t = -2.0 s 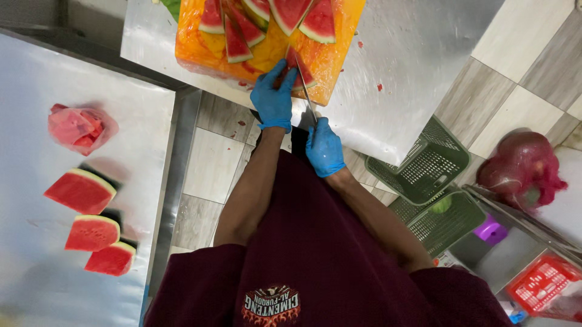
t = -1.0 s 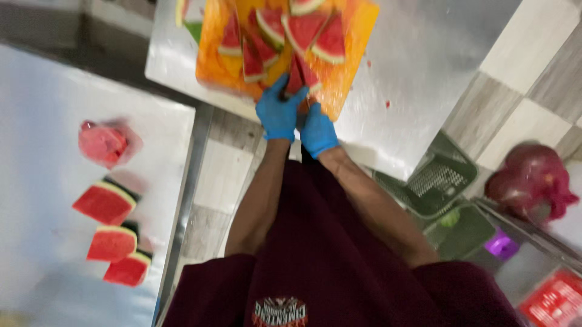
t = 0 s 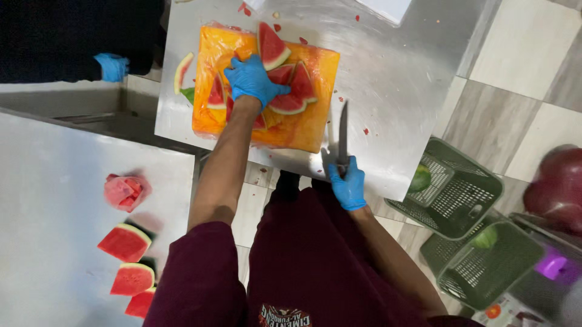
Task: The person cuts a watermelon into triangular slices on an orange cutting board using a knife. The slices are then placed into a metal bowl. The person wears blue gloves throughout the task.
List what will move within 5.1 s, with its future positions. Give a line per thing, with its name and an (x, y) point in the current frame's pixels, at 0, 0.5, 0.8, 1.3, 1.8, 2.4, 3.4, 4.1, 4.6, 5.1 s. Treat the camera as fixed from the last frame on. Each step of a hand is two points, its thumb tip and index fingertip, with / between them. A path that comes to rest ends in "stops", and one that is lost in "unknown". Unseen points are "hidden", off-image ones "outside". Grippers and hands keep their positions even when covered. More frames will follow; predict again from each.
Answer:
red-handled knife: (343, 141) (306, 135) (292, 95) (329, 116) (305, 138) (303, 140) (350, 164) (322, 141) (332, 92) (314, 152)
triangular watermelon slice: (281, 74) (251, 59) (259, 137) (290, 124) (293, 126) (292, 125) (277, 101) stops
triangular watermelon slice: (303, 84) (303, 84) (303, 84) (303, 84) (303, 84) (303, 84) (314, 67) (262, 140) (295, 131) (304, 132)
triangular watermelon slice: (271, 45) (276, 18) stops
left hand: (290, 90)/(257, 61) (258, 71)/(238, 50) (264, 140)/(254, 132) (304, 128)/(280, 113) (295, 122)/(282, 108) (287, 118)/(278, 108) (321, 76)/(310, 37) (279, 146)/(261, 124) (318, 135)/(277, 126) (304, 130)/(291, 117)
right hand: (332, 164)/(341, 160) (317, 139)/(324, 132) (305, 98)/(315, 91) (330, 148)/(335, 144) (307, 164)/(313, 161) (307, 161)/(314, 159) (349, 183)/(358, 182) (337, 153)/(338, 146) (348, 93)/(349, 85) (315, 175)/(319, 167)

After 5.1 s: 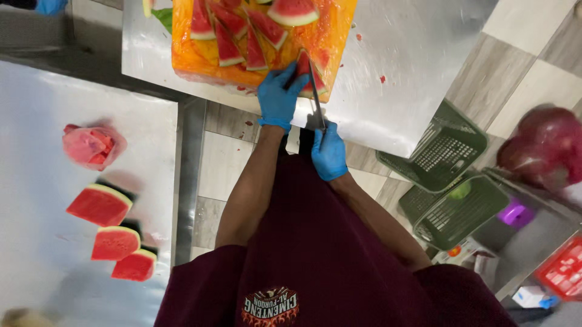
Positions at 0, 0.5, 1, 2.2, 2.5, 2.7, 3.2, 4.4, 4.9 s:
red-handled knife: (317, 102) (313, 93) (314, 89) (306, 67) (349, 74) (385, 98) (401, 86) (359, 90) (357, 87)
triangular watermelon slice: (309, 77) (311, 77) (314, 73) (297, 8) stops
small watermelon wedge: hidden hidden hidden (283, 60) (284, 39) stops
triangular watermelon slice: outside outside outside outside outside outside outside (301, 79) (300, 73)
left hand: (309, 75)/(293, 58) (305, 65)/(291, 57) (307, 66)/(294, 58) (296, 73)/(271, 58) (280, 81)/(257, 57) outside outside (287, 80)/(288, 52) (301, 100)/(290, 47)
right hand: (318, 128)/(323, 119) (316, 123)/(323, 117) (314, 113)/(324, 110) (306, 89)/(317, 85) (348, 101)/(359, 95) (374, 121)/(382, 122) (381, 114)/(388, 115) (365, 117)/(369, 115) (351, 118)/(354, 114)

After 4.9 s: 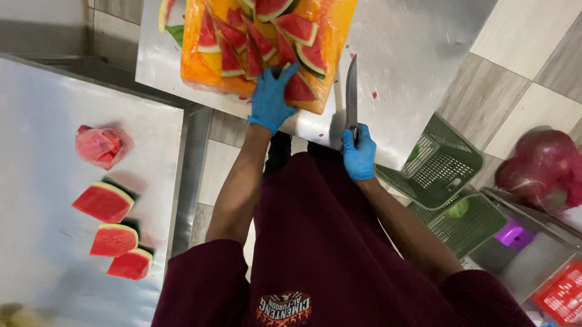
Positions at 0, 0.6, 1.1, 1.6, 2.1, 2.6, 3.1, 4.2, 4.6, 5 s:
red-handled knife: (351, 102) (308, 101) (299, 97) (300, 100) (308, 103) (316, 96) (388, 57) stops
triangular watermelon slice: (299, 87) (283, 85) (288, 87) (289, 87) (298, 90) (285, 86) (278, 78) hidden hidden hidden
left hand: (299, 111)/(291, 64) (289, 91)/(266, 85) (286, 92)/(265, 83) (286, 91)/(267, 82) (302, 107)/(283, 101) (300, 99)/(273, 96) (300, 89)/(260, 78) outside (204, 93)/(180, 69) (258, 98)/(207, 52)
right hand: (346, 130)/(348, 127) (318, 124)/(323, 117) (315, 117)/(317, 107) (313, 118)/(317, 112) (327, 126)/(329, 112) (338, 114)/(343, 107) (318, 71)/(349, 45) outside outside (307, 82)/(345, 32)

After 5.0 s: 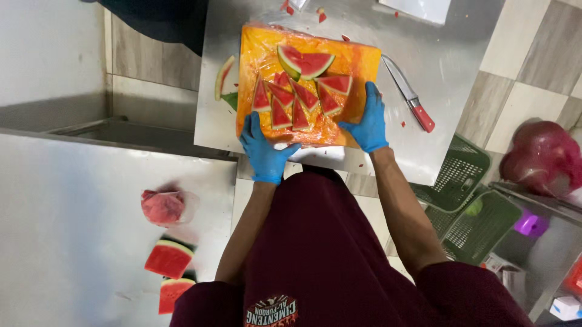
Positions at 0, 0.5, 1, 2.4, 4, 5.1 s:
triangular watermelon slice: (336, 84) (333, 90) (354, 90) hidden hidden hidden
left hand: (299, 144)/(254, 112) (313, 120)/(263, 103) (298, 118)/(259, 100) outside unknown
right hand: (338, 123)/(369, 79) (310, 106)/(347, 68) (349, 102)/(360, 77) (360, 141)/(363, 128) outside (344, 107)/(350, 97)

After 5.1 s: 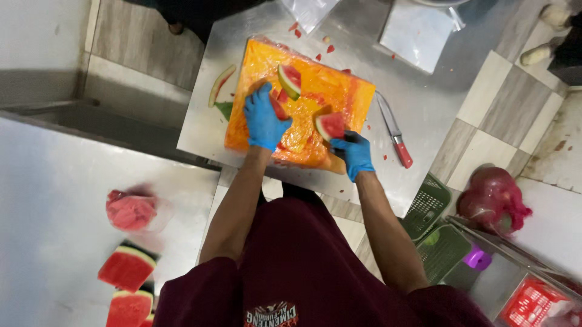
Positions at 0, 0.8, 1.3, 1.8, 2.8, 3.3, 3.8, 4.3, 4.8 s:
red-handled knife: (394, 132) (394, 132) (394, 132) (397, 129) (401, 124) (309, 112) (312, 146) (287, 148) (283, 148)
watermelon end piece: (290, 80) (290, 80) (284, 79) (298, 52) (276, 123) (166, 247) (265, 130) (274, 122) (273, 121)
left hand: (294, 117)/(269, 79) outside (264, 154)/(249, 140) (288, 86)/(276, 61) (274, 125)/(273, 109) (179, 249)/(151, 248) (250, 132)/(272, 124) (276, 126)/(262, 123) (277, 126)/(264, 125)
right hand: (333, 132)/(339, 123) (391, 72)/(396, 67) (283, 104)/(276, 59) (294, 67)/(283, 35) (392, 141)/(398, 134) (322, 132)/(324, 123) (318, 173)/(317, 170) (294, 175)/(299, 168) (277, 179)/(292, 164)

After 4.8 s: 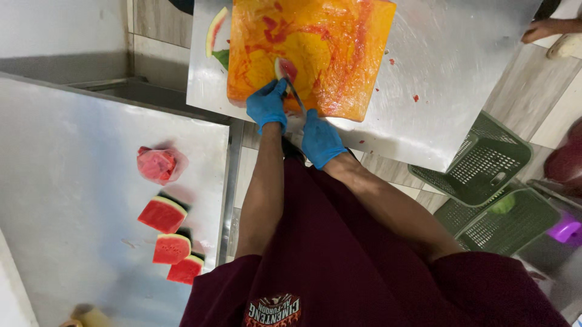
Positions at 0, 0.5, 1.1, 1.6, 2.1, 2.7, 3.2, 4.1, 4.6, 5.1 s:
red-handled knife: (296, 98) (300, 89) (349, 81) (342, 50) (340, 51) (423, 26) stops
watermelon end piece: (286, 70) (290, 68) (308, 52) (306, 55) (307, 65) (246, 155) (203, 196) hidden hidden hidden
large watermelon chunk: (163, 214) (163, 214) (163, 214) (163, 214) (163, 214) (163, 214) (163, 214) (163, 214) (168, 208) (171, 206)
left hand: (286, 73)/(275, 75) (287, 73)/(271, 57) (212, 72)/(193, 62) (303, 64)/(296, 35) (314, 63)/(295, 55) (231, 139)/(235, 129) (209, 196)/(188, 191) (157, 159)/(172, 145) (192, 197)/(169, 220) (187, 201)/(176, 205)
right hand: (292, 132)/(308, 115) (304, 106)/(304, 104) (355, 105)/(363, 97) (360, 75)/(362, 67) (366, 72)/(366, 62) (287, 4)/outside (204, 63)/(196, 59) (166, 167)/(158, 168) (196, 156)/(196, 151) (244, 181)/(243, 160)

